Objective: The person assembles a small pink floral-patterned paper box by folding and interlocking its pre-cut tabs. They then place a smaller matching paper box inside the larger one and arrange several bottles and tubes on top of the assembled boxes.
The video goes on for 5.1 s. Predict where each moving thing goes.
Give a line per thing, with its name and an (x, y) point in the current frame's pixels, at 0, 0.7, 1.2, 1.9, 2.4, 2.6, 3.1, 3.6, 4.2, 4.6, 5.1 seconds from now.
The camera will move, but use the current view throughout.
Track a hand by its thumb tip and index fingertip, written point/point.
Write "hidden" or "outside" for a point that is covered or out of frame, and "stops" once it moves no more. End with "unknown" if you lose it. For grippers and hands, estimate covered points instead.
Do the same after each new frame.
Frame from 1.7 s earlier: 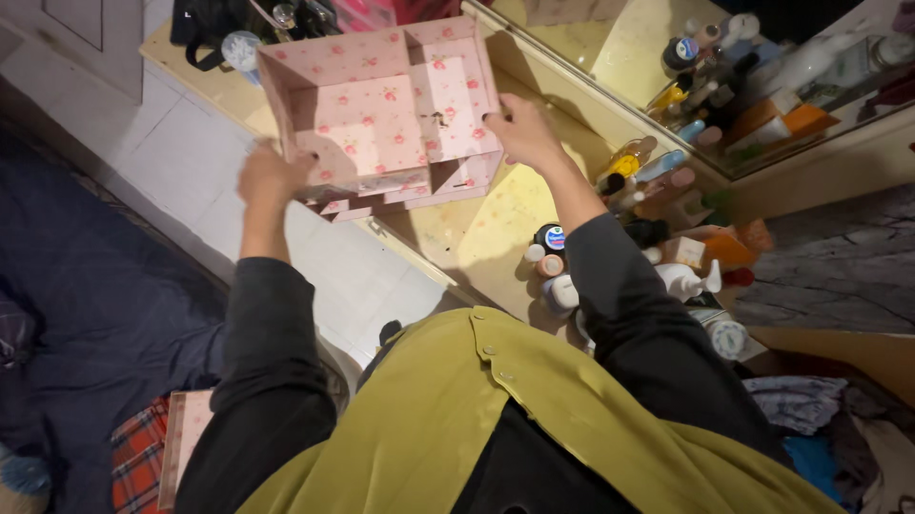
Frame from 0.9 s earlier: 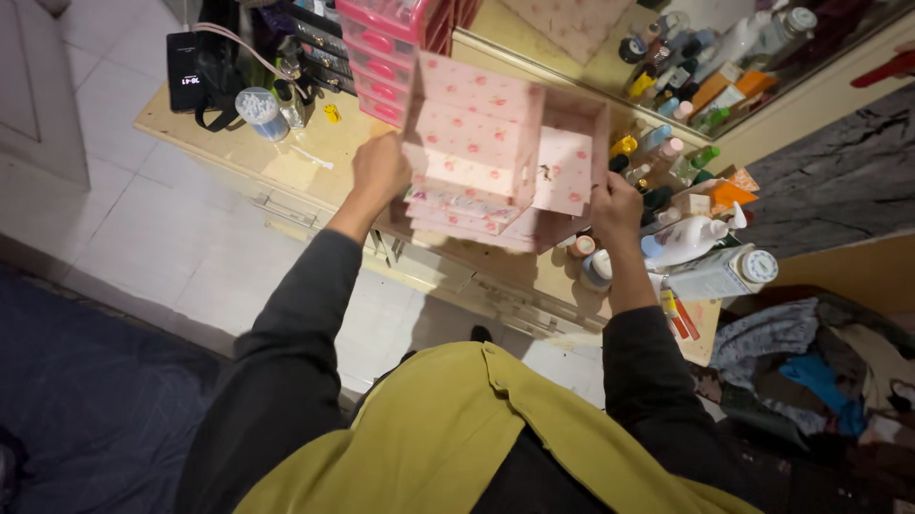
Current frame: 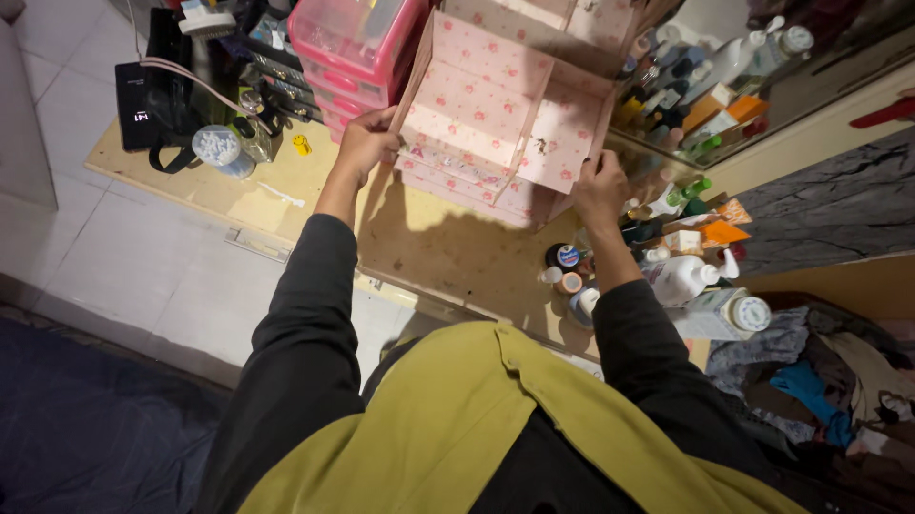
white pump bottle with pink label: (682, 278) (682, 278) (682, 278) (758, 276) (705, 133) (654, 121) (623, 97) (626, 100) (474, 5) outside (478, 3)
tall pale blue-grey bottle with round cap: (711, 316) (711, 316) (711, 316) (711, 316) (711, 316) (711, 316) (711, 316) (790, 333) (675, 50) outside (532, 18)
left hand: (397, 140)/(403, 113) (405, 142)/(403, 140) (424, 142)/(421, 141) (537, 168)/(546, 155) (656, 169)/(676, 76) (626, 149)/(634, 81) (604, 121)/(617, 64) (611, 120)/(624, 64) (476, 36)/outside (476, 11)/outside (475, 31)/outside
right hand: (592, 154)/(594, 153) (611, 142)/(608, 151) (749, 231)/(763, 218) (802, 239)/(813, 226) (792, 66)/(768, 69) (723, 43)/(711, 43) (743, 291)/(783, 249) (730, 319)/(772, 286) (669, 61)/outside outside (534, 20)/outside

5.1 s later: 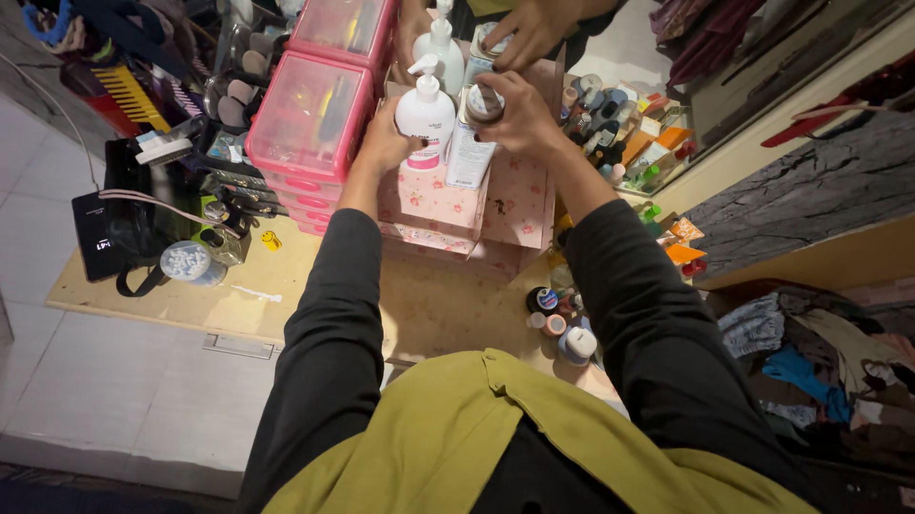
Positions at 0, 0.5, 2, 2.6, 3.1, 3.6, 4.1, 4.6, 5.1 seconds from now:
white pump bottle with pink label: (425, 121) (423, 118) (450, 103) (450, 103) (450, 103) (450, 103) (455, 107) (397, 59) (389, 136)
tall pale blue-grey bottle with round cap: (473, 140) (506, 130) stops
orange tube: hidden hidden (762, 261) (663, 132) (506, 153) (510, 172) (514, 173) (474, 119) (469, 128)
small white and orange carton: hidden hidden (730, 255) (553, 188) (434, 183) (436, 192) (431, 177) stops
left hand: (426, 144)/(415, 100) (411, 133)/(407, 88) (698, 279)/(694, 263) (520, 172)/(499, 145) (428, 173)/(413, 155) (452, 134)/(429, 87) (461, 116)/(456, 54) (383, 49)/(362, 19) (393, 148)/(360, 76)
right hand: (477, 134)/(478, 78) (495, 138)/(509, 65) (789, 262)/(784, 256) (717, 87)/(713, 91) (537, 108)/(528, 111) (533, 138)/(531, 137) (541, 142)/(537, 142) (497, 76)/(498, 82) (479, 72)/(483, 74)

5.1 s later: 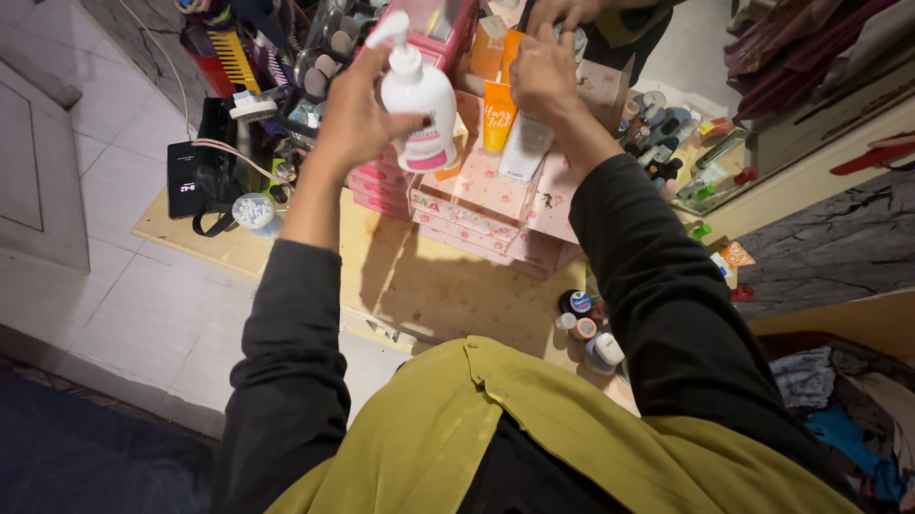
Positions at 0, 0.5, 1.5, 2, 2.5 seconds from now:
white pump bottle with pink label: (420, 111) (422, 146) (436, 149) (505, 175) (514, 167)
small white and orange carton: (453, 150) (454, 124) (467, 109) stops
left hand: (421, 119)/(400, 46) (422, 162)/(409, 99) (438, 167)/(429, 110) (508, 190)/(511, 135) (519, 179)/(526, 129)
right hand: (515, 67)/(520, 69) (465, 129)/(447, 104) (484, 93)/(473, 74) (695, 166)/(689, 149) (779, 257)/(776, 247)

